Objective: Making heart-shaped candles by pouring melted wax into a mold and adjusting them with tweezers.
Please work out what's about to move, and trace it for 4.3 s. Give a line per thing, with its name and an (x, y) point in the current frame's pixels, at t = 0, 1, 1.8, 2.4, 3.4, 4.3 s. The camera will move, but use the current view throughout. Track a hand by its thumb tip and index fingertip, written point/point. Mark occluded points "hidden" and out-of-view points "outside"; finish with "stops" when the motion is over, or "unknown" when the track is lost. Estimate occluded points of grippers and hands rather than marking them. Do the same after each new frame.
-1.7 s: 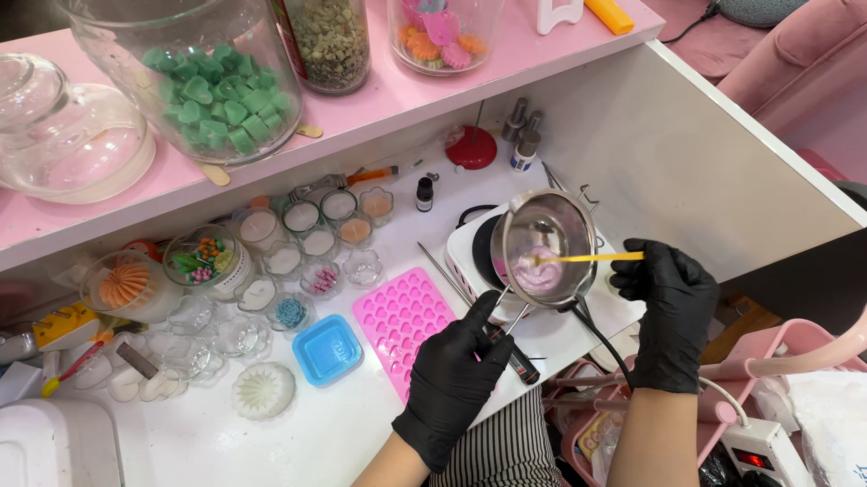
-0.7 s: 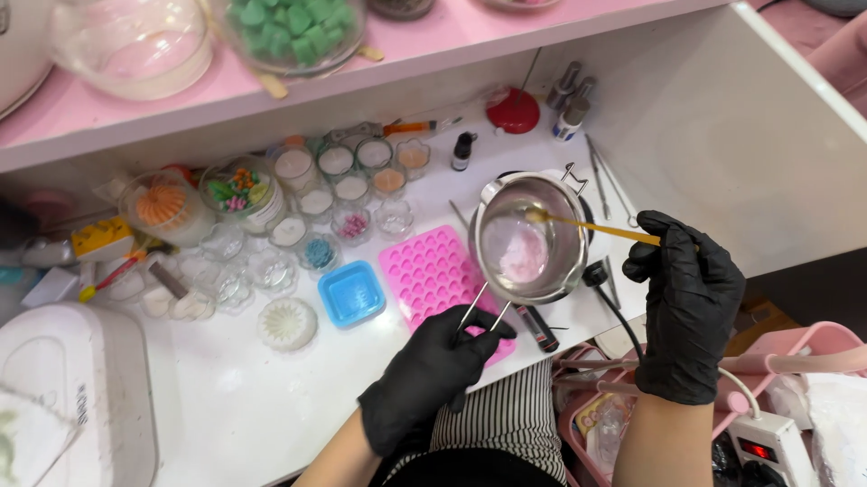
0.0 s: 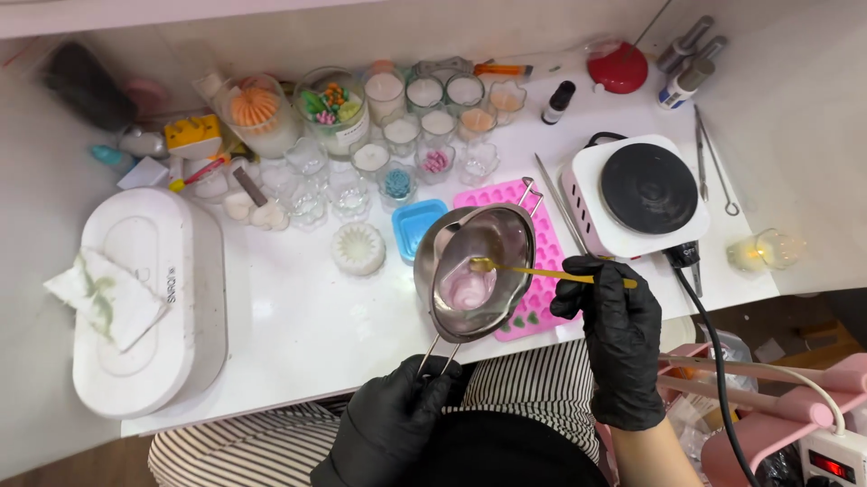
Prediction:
stainless steel melting pot: (475, 271) (490, 273) (507, 279) (509, 284) (482, 262) (482, 266)
long gold spoon: (553, 273) (555, 290) (595, 311) (597, 313) (609, 318) (612, 321)
left hand: (443, 384)/(445, 370) (452, 390)/(454, 367) (465, 391)/(467, 371) (468, 396)/(473, 367) (458, 383)/(453, 356) (458, 378)/(454, 357)
right hand: (607, 272)/(576, 265) (607, 280)/(587, 275) (649, 307)/(624, 303) (653, 310)/(630, 305) (658, 317)/(636, 312) (660, 320)/(639, 316)

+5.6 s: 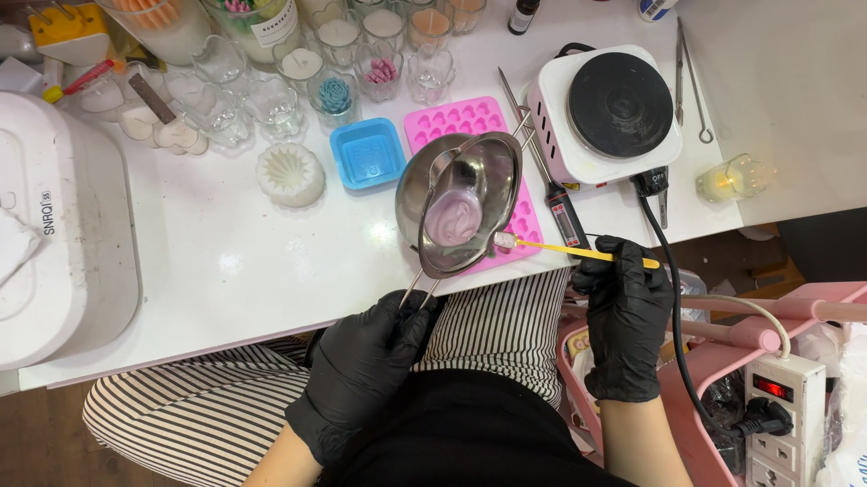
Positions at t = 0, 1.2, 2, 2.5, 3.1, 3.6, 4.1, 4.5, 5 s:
long gold spoon: (577, 252) (585, 250) (566, 251) (582, 262) (584, 261) (551, 241) (575, 256) (588, 269) (588, 259)
right hand: (628, 249)/(605, 244) (645, 250)/(620, 247) (616, 250)/(596, 243) (628, 264)/(608, 256) (634, 262)/(617, 256) (592, 245)/(574, 236) (625, 257)/(607, 250) (627, 275)/(614, 268) (642, 263)/(622, 256)

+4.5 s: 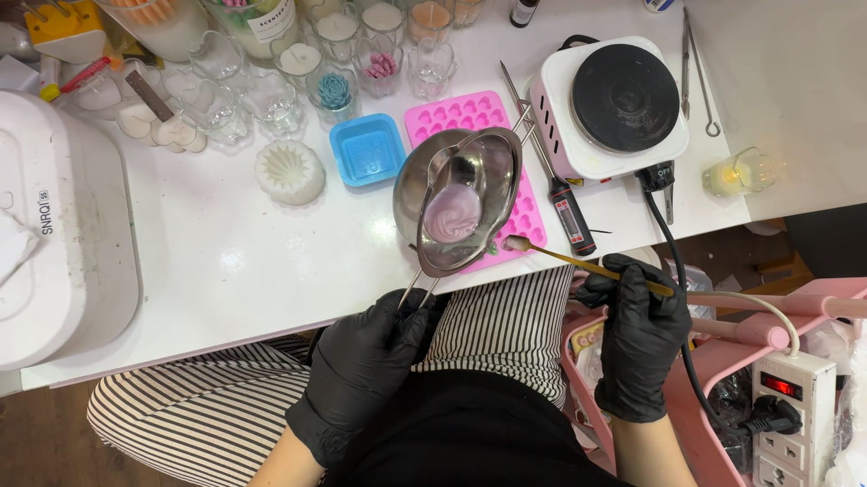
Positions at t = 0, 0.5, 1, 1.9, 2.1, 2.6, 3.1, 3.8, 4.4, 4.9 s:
stainless steel melting pot: (458, 200) (459, 201) (472, 208) (458, 201) (457, 201) (474, 204) (485, 205) (473, 201) (472, 200) (493, 206)
long gold spoon: (589, 266) (590, 256) (551, 239) (588, 263) (591, 264) (571, 235) (558, 238) (602, 263) (601, 265) (575, 237)
left hand: (426, 316)/(420, 298) (426, 315)/(418, 303) (428, 323)/(429, 305) (423, 317)/(419, 300) (422, 317)/(417, 300) (430, 319)/(429, 302) (438, 321)/(439, 303) (435, 316)/(431, 297) (434, 316)/(430, 297) (445, 325)/(445, 303)
right hand: (629, 272)/(616, 265) (644, 260)/(624, 253) (597, 240)/(578, 232) (629, 266)/(611, 258) (633, 267)/(616, 258) (624, 240)/(602, 232) (607, 238)/(586, 230) (648, 268)/(629, 260) (649, 272)/(629, 264) (620, 243)/(601, 234)

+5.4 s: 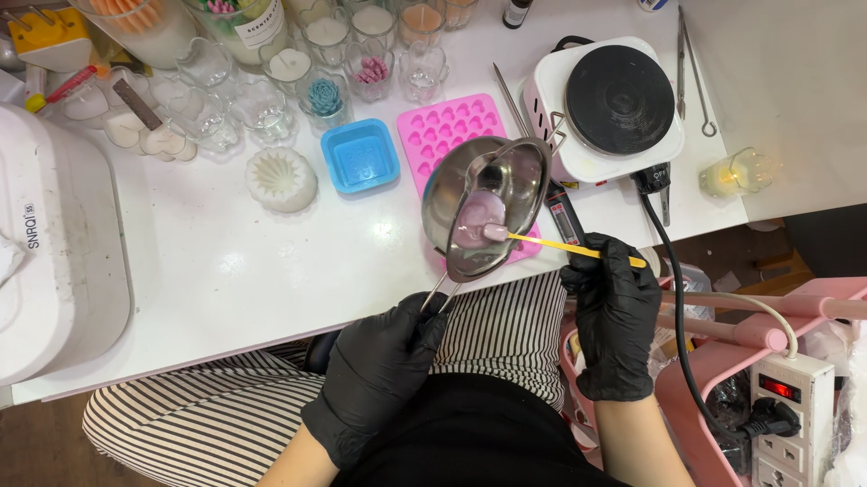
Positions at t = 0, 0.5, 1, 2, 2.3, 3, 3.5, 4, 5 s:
long gold spoon: (564, 246) (596, 264) (596, 271) (564, 248) (592, 261) (600, 278) (598, 273) (573, 236) (606, 262)
left hand: (436, 336)/(439, 301) (431, 317)/(427, 299) (430, 320)/(428, 300) (436, 326)/(436, 300) (431, 320)/(430, 300) (435, 316)/(431, 299) (434, 318)/(432, 298) (447, 325)/(444, 302) (442, 308)/(443, 285)
right hand: (614, 249)/(594, 240) (644, 268)/(624, 262) (638, 279)/(624, 269) (613, 252)/(593, 243) (642, 266)/(621, 257) (631, 294)/(629, 278) (635, 282)/(629, 271) (610, 246)/(597, 233) (658, 268)/(637, 260)

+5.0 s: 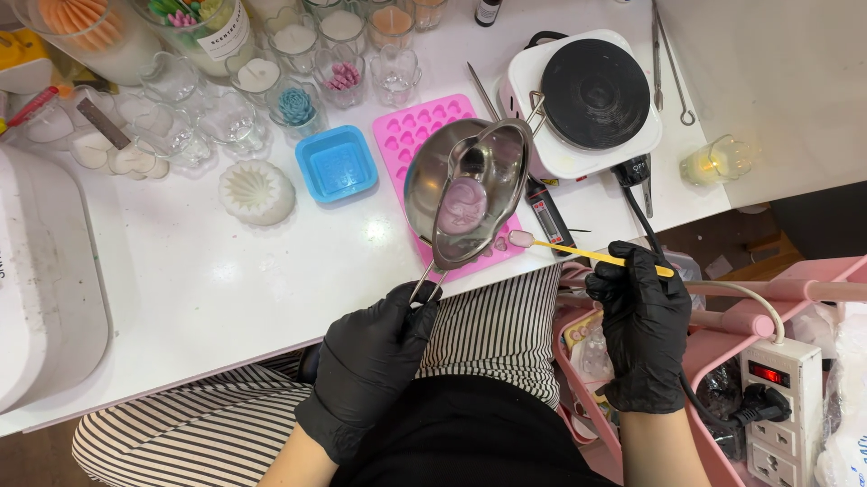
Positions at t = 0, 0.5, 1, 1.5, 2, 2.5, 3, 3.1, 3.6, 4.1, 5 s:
stainless steel melting pot: (469, 191) (466, 191) (474, 192) (496, 198) (474, 191) (474, 190) (487, 199) (493, 201) (486, 198) (463, 188) (480, 196)
long gold spoon: (591, 254) (598, 260) (596, 245) (563, 241) (599, 260) (598, 268) (591, 246) (574, 241) (596, 255) (602, 265) (548, 230)
left hand: (425, 313)/(425, 289) (424, 315)/(423, 291) (431, 314)/(430, 290) (445, 320)/(440, 297) (430, 313)/(430, 287) (429, 313)/(429, 289) (438, 319)/(437, 299) (443, 320)/(439, 301) (437, 319)/(437, 295) (426, 312)/(421, 284) (431, 316)/(429, 293)
right hand: (642, 258)/(621, 251) (641, 268)/(625, 257) (653, 253)/(631, 247) (614, 245)/(592, 237) (651, 268)/(630, 259) (638, 279)/(626, 267) (641, 255)/(618, 244) (618, 253)/(600, 240) (650, 263)/(629, 254) (647, 275)/(631, 263) (587, 232)/(567, 222)

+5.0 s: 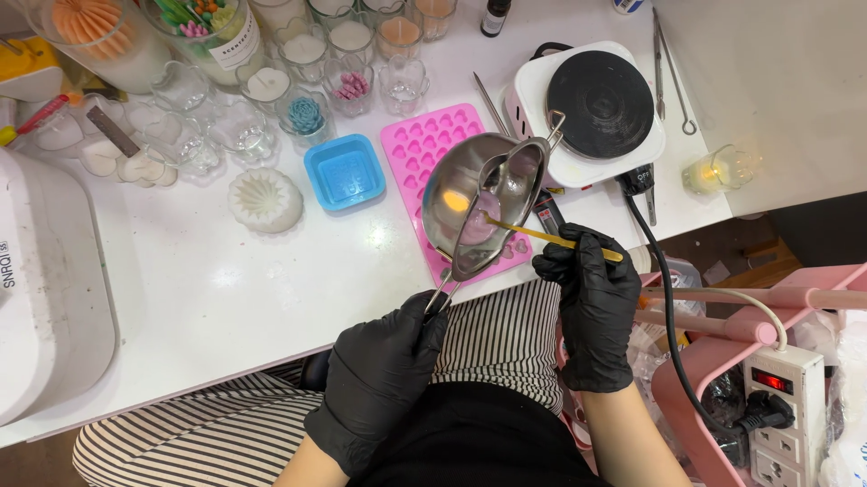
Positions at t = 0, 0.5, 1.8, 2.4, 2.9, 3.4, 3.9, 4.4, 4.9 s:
stainless steel melting pot: (485, 204) (469, 197) (473, 198) (471, 197) (465, 195) (464, 195) (480, 202) (470, 198) (452, 190)
long gold spoon: (551, 238) (569, 244) (564, 234) (563, 243) (590, 255) (588, 262) (557, 237) (557, 243) (578, 259)
left hand: (436, 324)/(433, 300) (428, 316)/(425, 290) (429, 317)/(425, 294) (427, 316)/(422, 290) (428, 316)/(420, 289) (426, 316)/(420, 290) (432, 321)/(428, 297) (428, 317)/(424, 289) (418, 312)/(410, 283)
right hand: (590, 240)/(570, 230) (619, 249)/(598, 239) (607, 242)/(589, 233) (614, 247)/(593, 238) (634, 263)/(614, 253) (624, 277)/(616, 261) (590, 244)/(575, 229) (605, 247)/(584, 237) (621, 266)/(603, 256)

